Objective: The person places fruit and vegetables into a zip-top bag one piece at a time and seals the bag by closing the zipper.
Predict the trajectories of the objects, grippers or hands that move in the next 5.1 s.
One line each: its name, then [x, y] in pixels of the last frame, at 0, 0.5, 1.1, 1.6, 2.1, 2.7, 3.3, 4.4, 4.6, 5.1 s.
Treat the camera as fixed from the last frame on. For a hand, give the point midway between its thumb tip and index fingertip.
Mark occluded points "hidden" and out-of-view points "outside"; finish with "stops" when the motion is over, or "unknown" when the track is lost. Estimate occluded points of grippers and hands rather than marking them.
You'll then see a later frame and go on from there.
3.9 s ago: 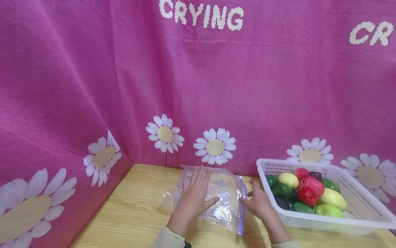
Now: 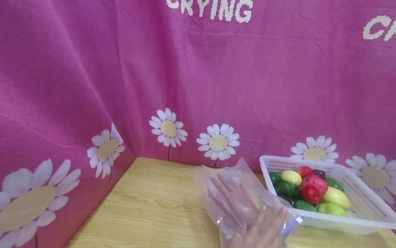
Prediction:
clear zip-top bag with purple zipper: hidden [235, 186] [226, 183] [202, 178] [206, 180] [208, 180] [219, 183] stops
red apple: [311, 194] [311, 194] [311, 194] [311, 194] [311, 194] [311, 194] [311, 194] [302, 188] stops

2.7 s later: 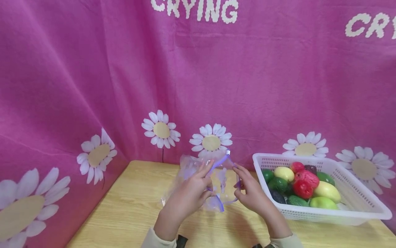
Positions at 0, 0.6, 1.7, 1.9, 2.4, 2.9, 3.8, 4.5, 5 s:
clear zip-top bag with purple zipper: [201, 180] [211, 184] [213, 184] [212, 185] [210, 184] [212, 186] [214, 185] [213, 184] [207, 185]
red apple: [303, 189] [303, 189] [293, 184] [293, 185] [293, 184] [292, 179] [191, 207] stops
left hand: [215, 190] [215, 183] [211, 177] [212, 172] [211, 177] [206, 175] [212, 176] [216, 166] [206, 175]
right hand: [236, 176] [261, 169] [290, 181] [289, 181] [289, 180] [289, 173] [245, 170] [240, 186] [228, 194]

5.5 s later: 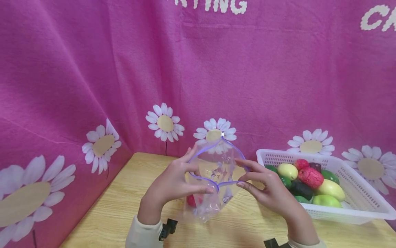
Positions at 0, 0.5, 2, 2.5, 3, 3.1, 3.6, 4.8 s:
green avocado: [301, 200] [301, 200] [301, 200] [301, 200] [301, 200] [301, 200] hidden [297, 185]
left hand: [206, 185] [200, 181] [200, 168] [202, 168] stops
right hand: [240, 183] [243, 180] [315, 193] [311, 193] [298, 187] [293, 187] [288, 188] [294, 180]

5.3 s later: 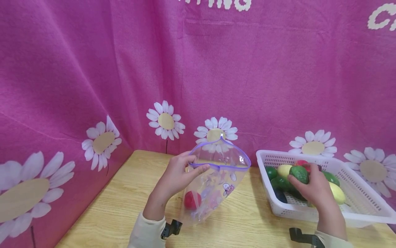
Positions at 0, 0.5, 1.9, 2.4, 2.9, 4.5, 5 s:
clear zip-top bag with purple zipper: [214, 180] [215, 181] [217, 185] [218, 185] [219, 183] stops
green avocado: [299, 175] [286, 163] [239, 167] [215, 187] stops
light green fruit: [324, 201] [324, 201] [324, 201] [324, 201] [324, 201] [324, 201] [315, 193]
left hand: [204, 168] [206, 169] [213, 174] [215, 172] [214, 162] [213, 159] [211, 158]
right hand: [294, 169] [280, 155] [243, 159] [241, 166] [245, 166] unknown

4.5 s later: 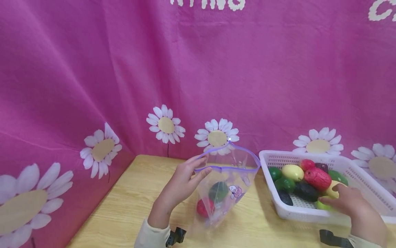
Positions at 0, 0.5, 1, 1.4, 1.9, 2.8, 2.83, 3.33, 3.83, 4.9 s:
light green fruit: [324, 205] [320, 196] [318, 192] [294, 165] [250, 162] [252, 166] [252, 166] [209, 198] stops

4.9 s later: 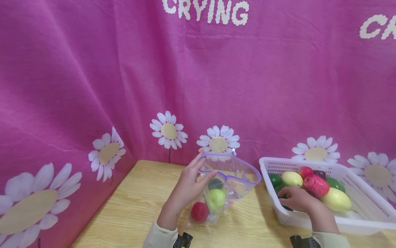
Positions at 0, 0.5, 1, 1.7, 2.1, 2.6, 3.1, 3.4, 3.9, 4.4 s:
black avocado: [286, 205] [286, 201] [285, 197] [283, 171] [259, 161] [245, 172] [248, 175] [245, 179] [219, 197] [219, 197]

